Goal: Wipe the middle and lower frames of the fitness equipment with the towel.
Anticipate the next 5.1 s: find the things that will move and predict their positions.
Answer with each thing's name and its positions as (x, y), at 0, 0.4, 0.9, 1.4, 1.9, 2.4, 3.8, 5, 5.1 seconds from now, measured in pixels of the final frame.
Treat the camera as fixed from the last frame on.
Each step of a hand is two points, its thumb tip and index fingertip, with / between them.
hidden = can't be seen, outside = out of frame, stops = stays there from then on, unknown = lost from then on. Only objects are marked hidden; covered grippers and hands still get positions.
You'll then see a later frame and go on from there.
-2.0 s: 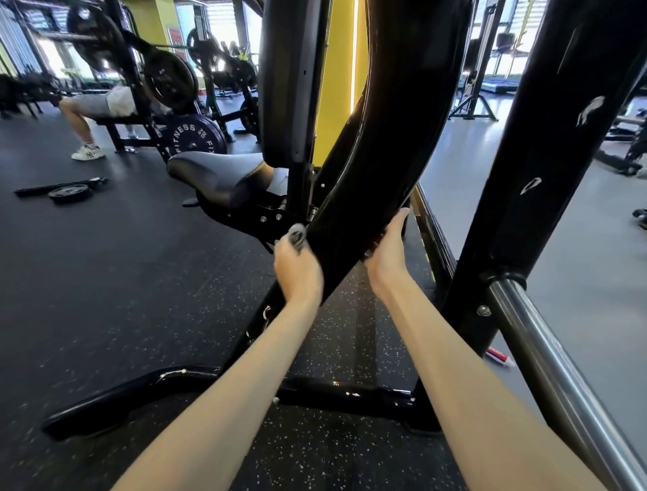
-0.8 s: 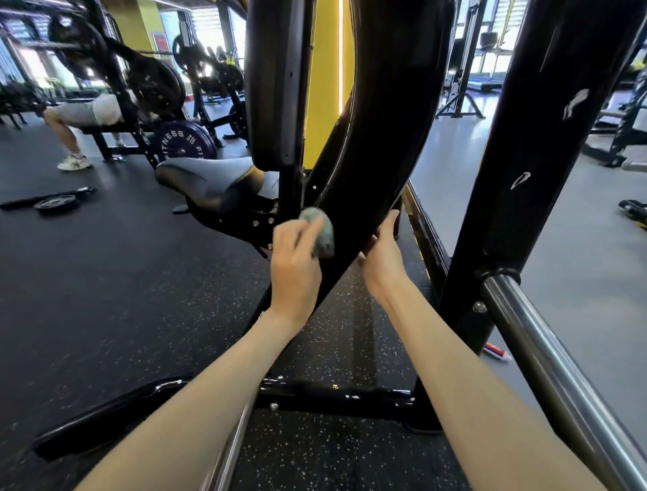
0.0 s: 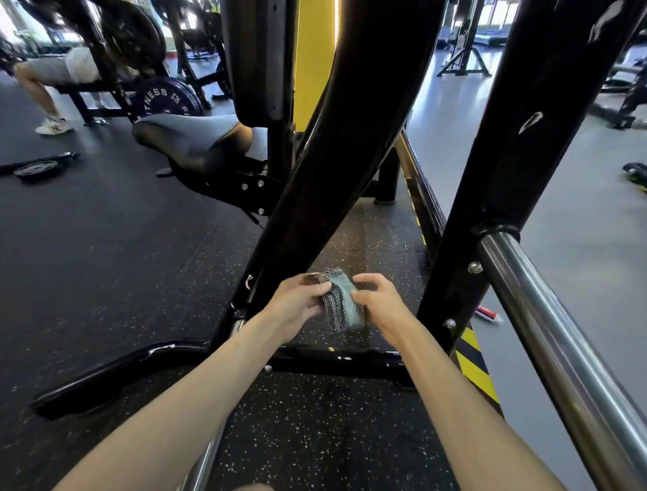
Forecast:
green mesh towel: (340, 300) (350, 310) (344, 318) (336, 325) (342, 317) (337, 339) (347, 359) (331, 341) (333, 348)
left hand: (330, 285)/(331, 280) (337, 281)/(340, 272) (348, 328)/(332, 279) (317, 316)/(315, 295) (356, 342)/(340, 315) (333, 324)/(340, 322) (340, 337)/(326, 332) (320, 317)/(327, 328) (323, 316)/(329, 324)
right hand: (349, 293)/(349, 280) (340, 291)/(331, 294) (359, 286)/(325, 297) (364, 298)/(341, 308) (365, 298)/(336, 313) (334, 327)/(347, 316) (347, 332)/(337, 323) (341, 325)/(345, 327) (344, 319)/(350, 322)

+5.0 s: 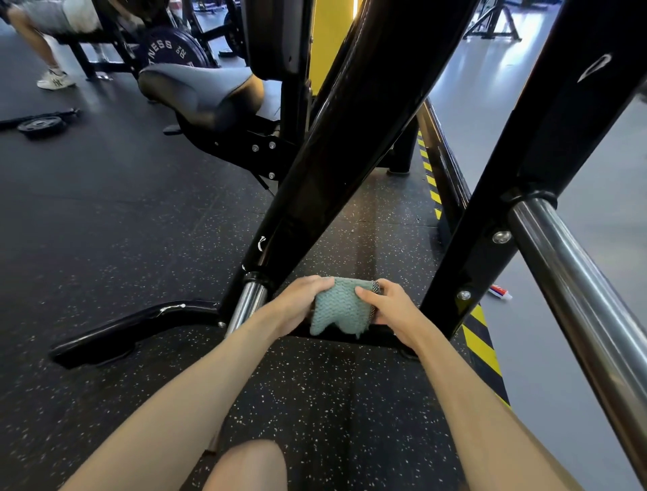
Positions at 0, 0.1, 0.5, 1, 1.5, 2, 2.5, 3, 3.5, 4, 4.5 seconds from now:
green mesh towel: (343, 306) (345, 313) (344, 312) (281, 198) (313, 118) (339, 111) (352, 166) (399, 138) (309, 255) (305, 231) (278, 233)
left hand: (333, 281)/(340, 293) (336, 280)/(341, 289) (334, 331)/(339, 295) (275, 193)/(266, 195) (313, 116)/(311, 99) (352, 156)/(341, 94) (331, 212)/(363, 174) (370, 183)/(379, 152) (270, 258)/(309, 252) (292, 274)/(314, 236) (299, 245)/(259, 226)
right hand: (354, 291)/(357, 293) (357, 285)/(363, 289) (348, 321)/(350, 296) (355, 191)/(364, 189) (384, 127)/(360, 145) (409, 139)/(365, 145) (402, 163)/(357, 167) (427, 146)/(377, 152) (377, 210)/(353, 209) (324, 229)/(317, 209) (291, 229)/(301, 222)

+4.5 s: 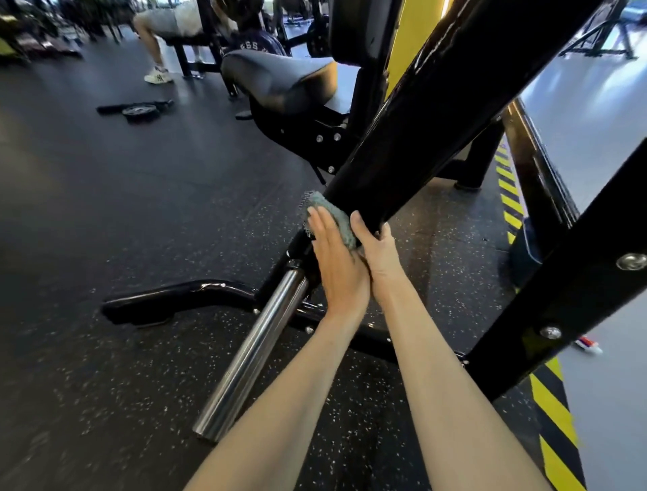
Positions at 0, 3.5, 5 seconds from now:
green mesh towel: (332, 218) (418, 180) (306, 217)
left hand: (353, 236)/(313, 206) (363, 215)/(414, 193) (310, 222)/(321, 205)
right hand: (347, 216)/(358, 213) (456, 178)/(423, 173) (348, 265)/(348, 237)

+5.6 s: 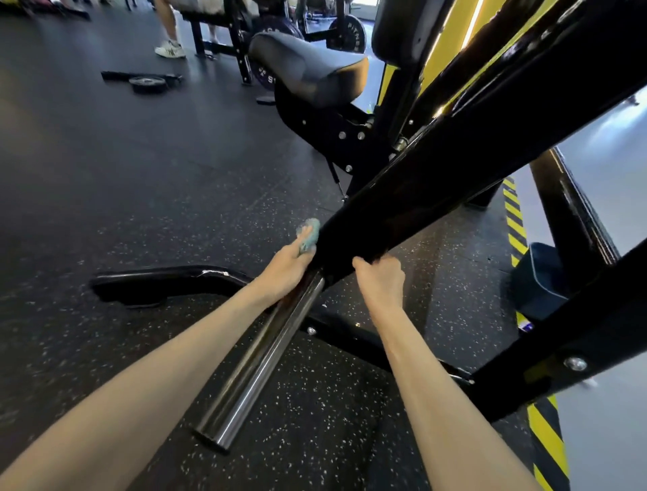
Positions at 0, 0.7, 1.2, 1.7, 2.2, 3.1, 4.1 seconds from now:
green mesh towel: (308, 234) (284, 253) (302, 251) (303, 248) (306, 241) (303, 246) (269, 279)
left hand: (313, 250)/(312, 229) (283, 268)/(298, 260) (292, 279)/(302, 241) (269, 273)/(300, 244) (281, 272)/(310, 243) (285, 276)/(308, 245) (268, 303)/(270, 270)
right hand: (357, 259)/(359, 262) (317, 219)/(324, 225) (327, 222)/(331, 230) (321, 222)/(324, 229) (324, 227)/(323, 232) (318, 211)/(304, 195) (303, 255)/(300, 253)

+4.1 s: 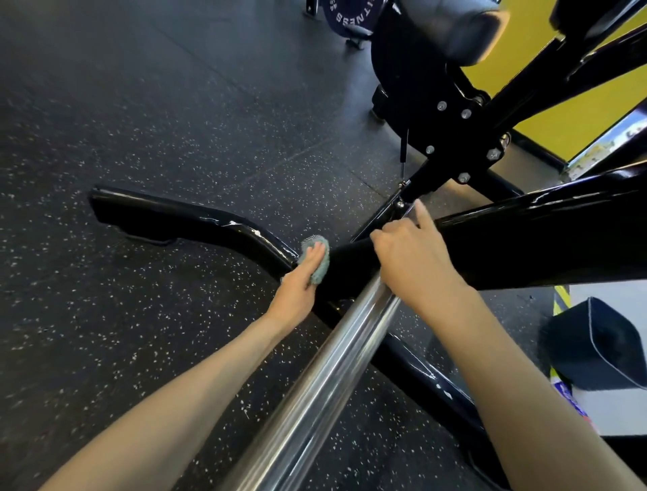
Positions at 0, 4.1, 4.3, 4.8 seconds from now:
green mesh towel: (316, 258) (420, 301) (436, 274) (442, 317)
left hand: (307, 288)/(321, 247) (419, 210)/(423, 213) (424, 202)/(426, 197) (430, 218)/(426, 213)
right hand: (388, 248)/(380, 244) (428, 291)/(426, 291) (440, 279)/(454, 274) (431, 304)/(442, 303)

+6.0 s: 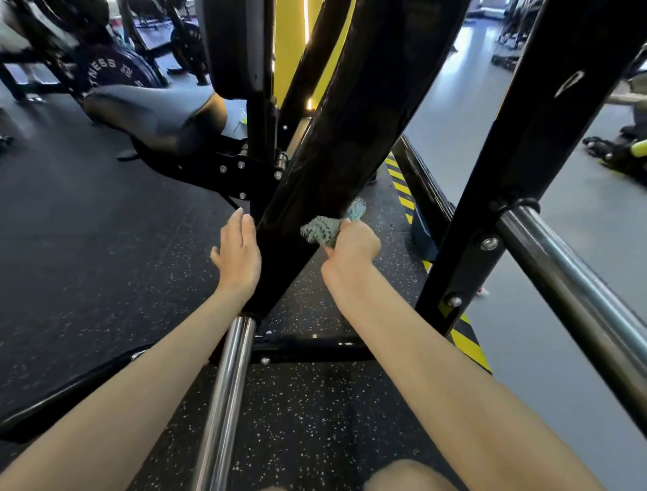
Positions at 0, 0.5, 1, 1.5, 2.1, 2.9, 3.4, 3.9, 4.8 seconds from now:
green mesh towel: (330, 227) (337, 125) (268, 171) (268, 309) (216, 218) (121, 177) outside hidden hidden
left hand: (243, 219)/(241, 207) (269, 173)/(263, 152) (226, 198)/(221, 179) (224, 221)/(234, 228) (217, 194)/(208, 207) (130, 128)/(133, 140) outside unknown
right hand: (347, 231)/(345, 220) (338, 132)/(347, 130) (289, 207)/(277, 198) (265, 287)/(263, 286) (255, 176)/(259, 175) (144, 186)/(153, 182) outside unknown

